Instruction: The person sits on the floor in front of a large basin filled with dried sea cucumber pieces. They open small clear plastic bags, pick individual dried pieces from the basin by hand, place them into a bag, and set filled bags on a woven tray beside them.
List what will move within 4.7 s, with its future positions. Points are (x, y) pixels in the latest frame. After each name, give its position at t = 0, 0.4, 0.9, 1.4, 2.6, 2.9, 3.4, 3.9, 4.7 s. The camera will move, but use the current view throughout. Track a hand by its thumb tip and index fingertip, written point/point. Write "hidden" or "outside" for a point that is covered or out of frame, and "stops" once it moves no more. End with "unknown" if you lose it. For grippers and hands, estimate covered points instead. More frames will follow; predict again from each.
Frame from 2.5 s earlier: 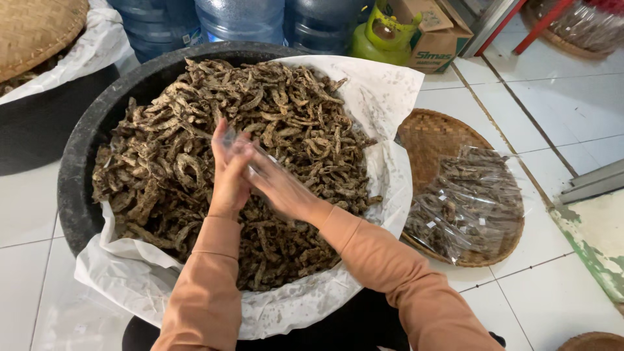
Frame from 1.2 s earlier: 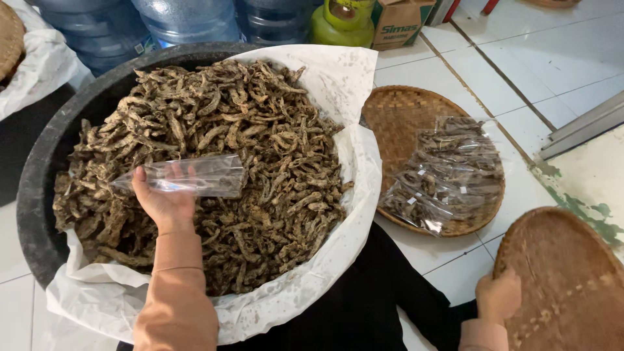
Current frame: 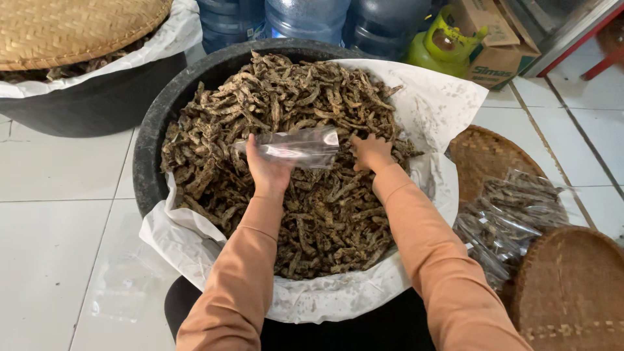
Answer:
clear plastic bag: (291, 148) (299, 142) (302, 135) (298, 133) (274, 133) (264, 134) (277, 132) (271, 136) (283, 143)
handful of dried sea cucumber pieces: hidden (367, 145) (370, 69) (319, 94) (273, 134) (263, 135) (274, 134) (268, 141) (278, 145)
left hand: (250, 134)/(277, 128) (254, 143)/(281, 138) (260, 147)/(286, 141) (262, 149)/(288, 136) (225, 125)/(244, 111) (217, 119)/(238, 114) (245, 124)/(258, 120) (231, 132)/(246, 124) (252, 141)/(269, 131)
right hand: (352, 168)/(353, 135) (358, 156)/(360, 142) (378, 55)/(384, 34) (306, 102)/(307, 81) (300, 148)/(299, 142) (306, 153)/(313, 152) (316, 141)/(299, 133) (330, 151)/(322, 142) (313, 148)/(306, 141)

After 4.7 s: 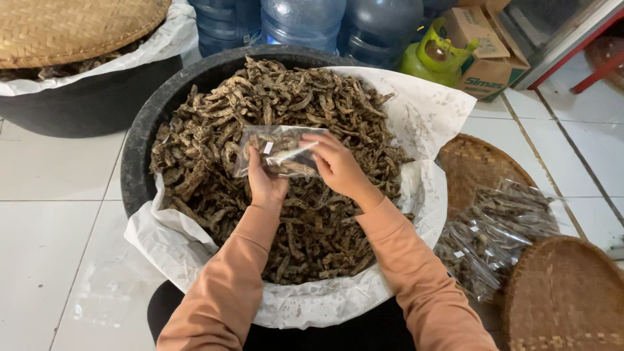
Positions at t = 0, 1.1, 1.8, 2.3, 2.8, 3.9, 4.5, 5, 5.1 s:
clear plastic bag: (283, 152) (296, 144) (395, 119) (482, 235) (486, 238) hidden hidden hidden hidden
round brown woven tray: (567, 300) (567, 300) (567, 300) (567, 300) (599, 323) outside outside (110, 28) (110, 28)
clear plastic bag: hidden hidden hidden hidden hidden hidden (118, 273) (206, 89) (301, 117)
handful of dried sea cucumber pieces: (278, 154) (293, 146) (393, 118) (483, 234) hidden hidden hidden hidden hidden
left hand: (252, 149)/(270, 140) (268, 140)/(286, 138) (313, 165)/(312, 159) (156, 245)/(145, 251) (145, 260)/(120, 271) (171, 239)/(128, 218) (156, 224)/(157, 221) (226, 145)/(205, 119) (302, 144)/(296, 113)
right hand: (312, 157)/(306, 150) (322, 153)/(315, 142) (413, 160)/(429, 122) (486, 226)/(497, 203) (506, 322)/(526, 328) (179, 14)/outside (199, 100)/(181, 57) (347, 99)/(348, 74) (367, 91)/(362, 75)

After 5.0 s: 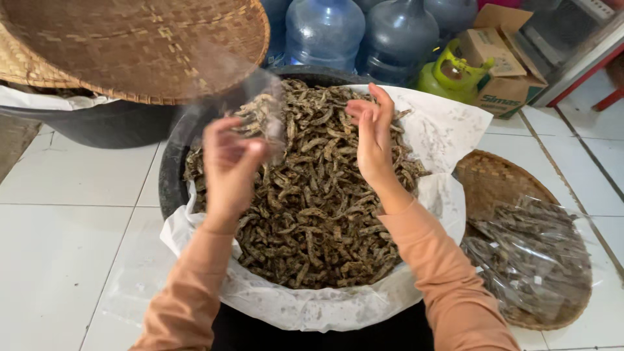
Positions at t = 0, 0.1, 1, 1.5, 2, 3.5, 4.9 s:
clear plastic bag: (239, 102) (323, 128) (296, 116) (283, 117) (334, 116) (290, 154) (297, 155)
left hand: (254, 153)/(237, 129) (323, 153)/(319, 124) (291, 146)/(294, 147) (320, 157)/(307, 148) (339, 176)/(335, 145) (244, 143)/(268, 142) (251, 164)/(289, 154)
right hand: (367, 112)/(368, 89) (386, 105)/(381, 90) (357, 147)/(358, 141) (331, 164)/(329, 141) (343, 160)/(341, 129) (359, 219)/(337, 204) (329, 150)/(324, 121)

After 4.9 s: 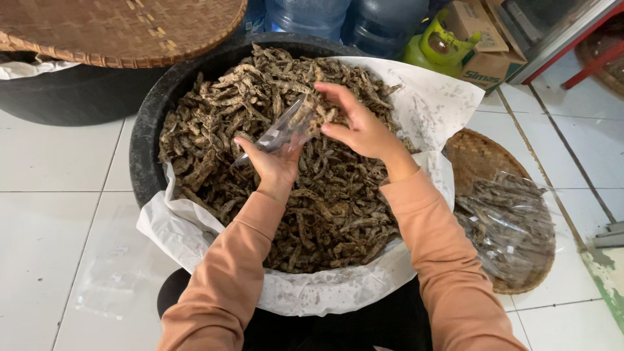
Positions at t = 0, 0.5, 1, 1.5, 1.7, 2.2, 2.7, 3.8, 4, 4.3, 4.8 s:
handful of dried sea cucumber pieces: (318, 112) (300, 119) (293, 125) (303, 135) (287, 141) (280, 137) (269, 138) (271, 141) (275, 141) (266, 139) hidden
handful of dried sea cucumber pieces: hidden hidden hidden hidden hidden hidden hidden (321, 167) (372, 108) (343, 123) (309, 107)
left hand: (233, 142)/(273, 130) (234, 140)/(274, 130) (232, 138)/(275, 123) (214, 119)/(248, 90) (224, 119)/(239, 93) (242, 127)/(257, 109) (224, 139)/(243, 117) (232, 149)/(252, 128) (236, 151)/(255, 129) (239, 148)/(249, 131) (249, 149)/(260, 133)
right hand: (322, 126)/(316, 94) (325, 115)/(318, 102) (332, 116)/(334, 81) (338, 163)/(335, 161) (333, 167)/(332, 163) (309, 158)/(289, 138) (288, 194)/(300, 146) (314, 172)/(313, 159) (356, 111)/(364, 98) (334, 121)/(346, 104) (311, 119)/(309, 84)

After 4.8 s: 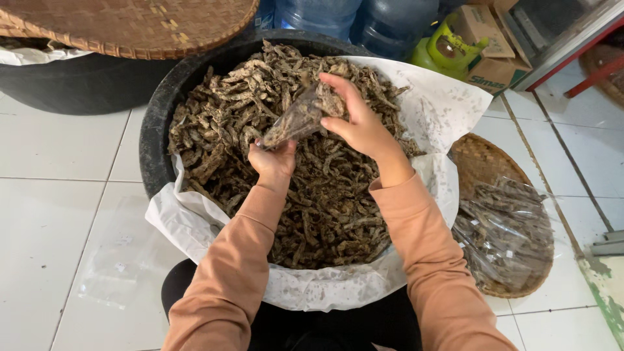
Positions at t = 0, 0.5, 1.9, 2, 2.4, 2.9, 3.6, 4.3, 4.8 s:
clear plastic bag: (293, 119) (293, 111) (302, 127) (309, 129) (299, 130) (311, 132) (343, 146) (503, 191) (479, 243)
handful of dried sea cucumber pieces: (322, 104) (317, 113) (311, 128) (316, 131) (302, 130) (308, 132) (341, 148) (503, 191) hidden
dried sea cucumber piece: hidden hidden hidden hidden hidden (374, 128) (351, 142) hidden hidden
left hand: (256, 144)/(267, 129) (243, 131)/(257, 110) (252, 125)/(272, 110) (263, 122)/(286, 109) (256, 136)/(277, 123) (265, 136)/(288, 125) (319, 147)/(349, 146) (412, 161)/(419, 144) unknown
right hand: (322, 116)/(322, 81) (338, 122)/(343, 117) (357, 149)/(355, 141) (350, 143)/(346, 135) (369, 168)/(365, 149) (400, 153)/(403, 146) (366, 186)/(363, 158) (502, 229)/(514, 203) (470, 259)/(470, 245)

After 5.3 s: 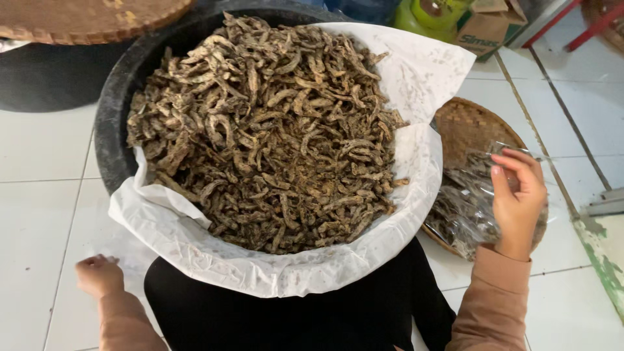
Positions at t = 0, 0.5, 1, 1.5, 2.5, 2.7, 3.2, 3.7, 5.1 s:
clear plastic bag: (117, 255) (91, 71) (161, 86) (349, 156) (263, 109) (274, 107) (334, 79) (290, 128) (258, 122)
clear plastic bag: hidden (148, 120) (246, 182) stops
left hand: (98, 248)/(93, 252) (115, 128)/(93, 119) (143, 110)/(139, 106) (345, 158)/(338, 115) (293, 118)/(274, 118) (293, 125)/(268, 94) (318, 147)/(288, 99) (305, 138)/(285, 104) (203, 116)/(222, 126)
right hand: (495, 170)/(496, 161) (334, 116)/(329, 109) (322, 113)/(314, 107) (363, 94)/(357, 94) (302, 135)/(298, 112) (311, 135)/(310, 111) (328, 111)/(338, 76) (282, 144)/(276, 113) (318, 64)/(328, 30)

